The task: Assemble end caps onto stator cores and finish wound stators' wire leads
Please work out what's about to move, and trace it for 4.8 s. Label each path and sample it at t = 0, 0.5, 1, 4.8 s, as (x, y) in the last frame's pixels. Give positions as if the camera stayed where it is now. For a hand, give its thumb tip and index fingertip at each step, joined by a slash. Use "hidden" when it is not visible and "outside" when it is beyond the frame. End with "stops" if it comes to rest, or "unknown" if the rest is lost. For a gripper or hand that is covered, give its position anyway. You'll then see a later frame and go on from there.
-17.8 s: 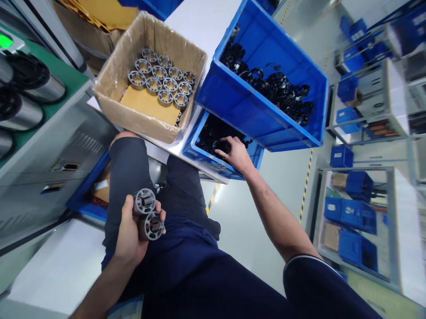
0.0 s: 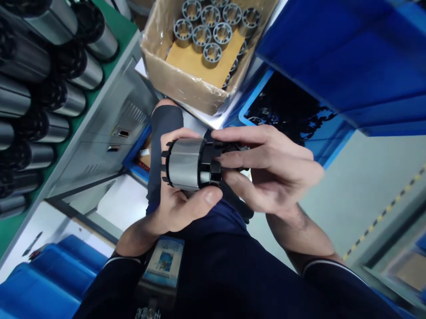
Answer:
steel stator core with black end cap: hidden (181, 167) (185, 174) outside
black plastic end cap: (212, 161) (208, 168) (204, 175) hidden

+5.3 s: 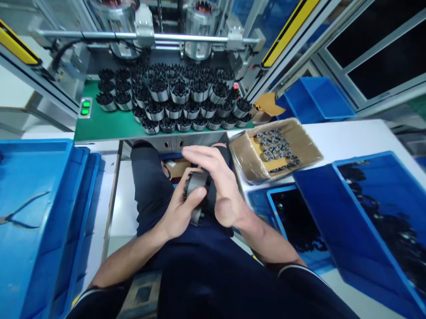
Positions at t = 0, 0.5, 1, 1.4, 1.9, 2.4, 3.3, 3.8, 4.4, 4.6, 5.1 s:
steel stator core with black end cap: (196, 188) (183, 110) (182, 82) (188, 86) (170, 73) stops
steel stator core with black end caps: hidden hidden hidden hidden hidden hidden (102, 67) (111, 74) (110, 74) (103, 70) (104, 71)
left hand: (200, 183)/(204, 179) (201, 104)/(193, 88) (189, 82)/(186, 64) (194, 90)/(189, 74) (80, 36)/(87, 52) (90, 118)/(97, 123) (95, 123)/(97, 124) (94, 123)/(97, 125) (95, 123)/(97, 125) (96, 120)/(97, 124) (5, 223)/outside
right hand: (221, 211)/(178, 158) (250, 133)/(235, 100) (214, 127)/(211, 125) (209, 124)/(205, 124) (201, 150)/(195, 155) (109, 84)/(112, 94) (104, 63)/(112, 65) (116, 69)/(117, 72) (109, 66)/(118, 71) (102, 58)/(117, 62) (149, 116)/(94, 104)

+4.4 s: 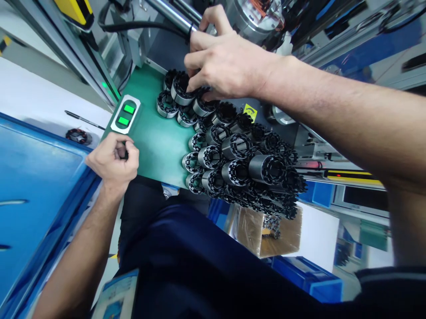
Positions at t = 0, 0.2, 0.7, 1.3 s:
left hand: (128, 143)/(129, 147) (132, 142)/(130, 145) outside (108, 166)/(101, 151)
right hand: (193, 91)/(195, 88) (197, 92)/(204, 86) outside (307, 147)/(281, 138)

